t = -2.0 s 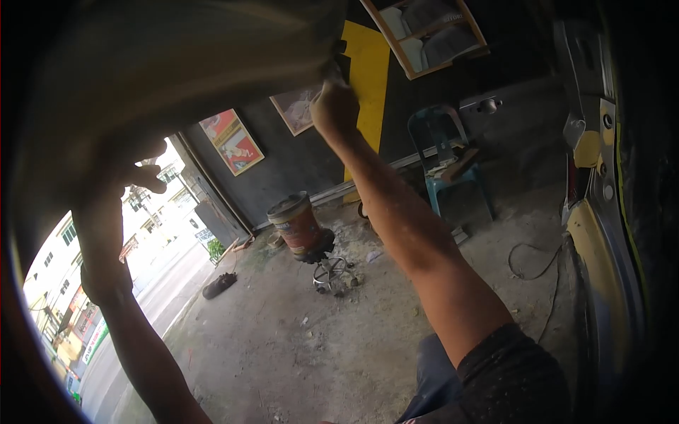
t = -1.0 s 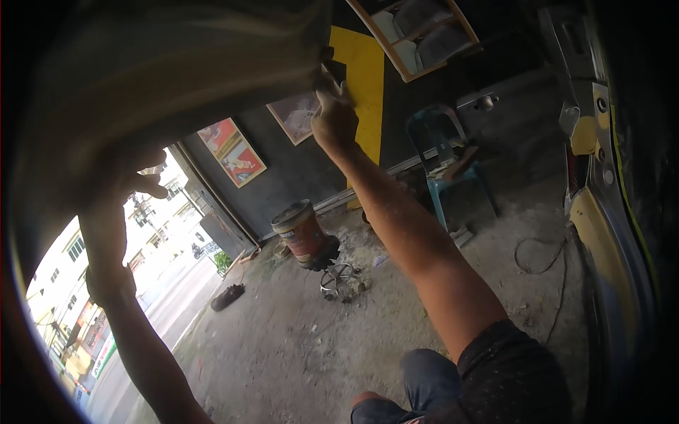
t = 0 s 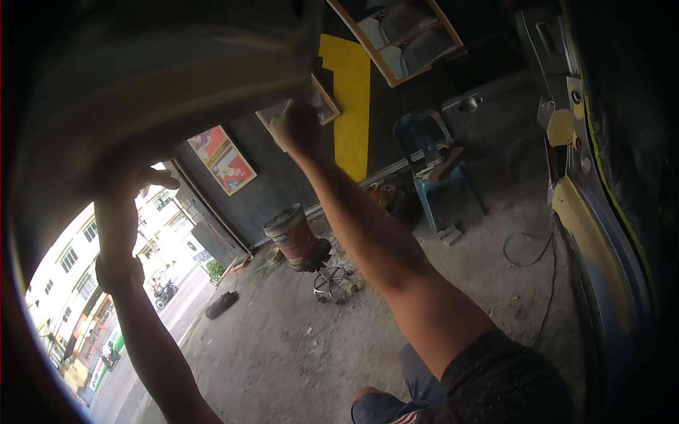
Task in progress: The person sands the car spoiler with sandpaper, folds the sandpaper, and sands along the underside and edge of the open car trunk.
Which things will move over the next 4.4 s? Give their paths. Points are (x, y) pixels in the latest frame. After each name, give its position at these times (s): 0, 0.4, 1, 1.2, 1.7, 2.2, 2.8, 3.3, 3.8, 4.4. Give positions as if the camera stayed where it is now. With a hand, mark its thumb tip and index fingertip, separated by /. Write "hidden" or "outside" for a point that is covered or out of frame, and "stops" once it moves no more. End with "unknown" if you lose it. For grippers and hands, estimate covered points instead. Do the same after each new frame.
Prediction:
small folded piece of sandpaper: (301, 98) (307, 96) (306, 99) (312, 98) (322, 90) (317, 97) (311, 104) hidden hidden hidden
left hand: (132, 149)/(157, 143) (132, 149)/(159, 144) (139, 157)/(160, 146) (139, 157)/(160, 143) (143, 163)/(153, 151) (140, 162)/(145, 151) (121, 173)/(130, 164) (124, 171)/(140, 153) (108, 171)/(123, 159) (120, 177)/(127, 166)
right hand: (279, 112)/(298, 86) (292, 119)/(303, 78) (299, 131)/(307, 95) (306, 129)/(311, 91) (324, 110)/(311, 89) (320, 109)/(309, 92) (313, 125)/(307, 92) (308, 104)/(306, 83) (281, 113)/(274, 104) (262, 132)/(258, 129)

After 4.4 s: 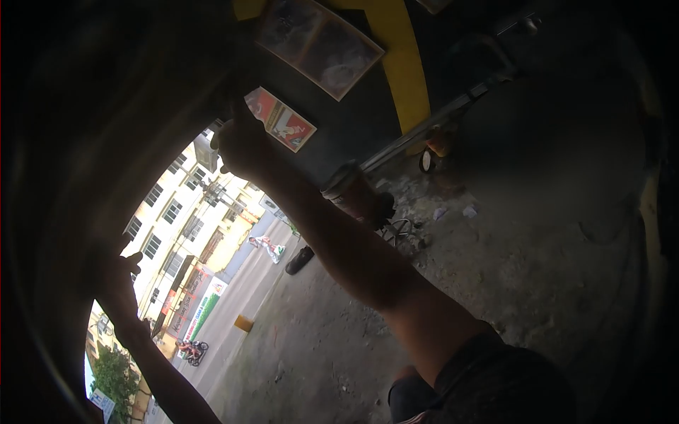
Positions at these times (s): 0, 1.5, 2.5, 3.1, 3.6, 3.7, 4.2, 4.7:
left hand: (109, 259)/(114, 242) (115, 257)/(116, 240) (122, 260)/(118, 242) (121, 263)/(121, 260) (110, 256)/(120, 247) (107, 259)/(120, 248) (120, 252)/(110, 231) (118, 252)/(111, 232)
right hand: (228, 143)/(223, 141) (257, 84)/(253, 62) (234, 103)/(224, 72) (195, 131)/(226, 70) (197, 132)/(234, 56) (197, 133)/(228, 60) (204, 117)/(224, 52) (202, 110)/(231, 42)

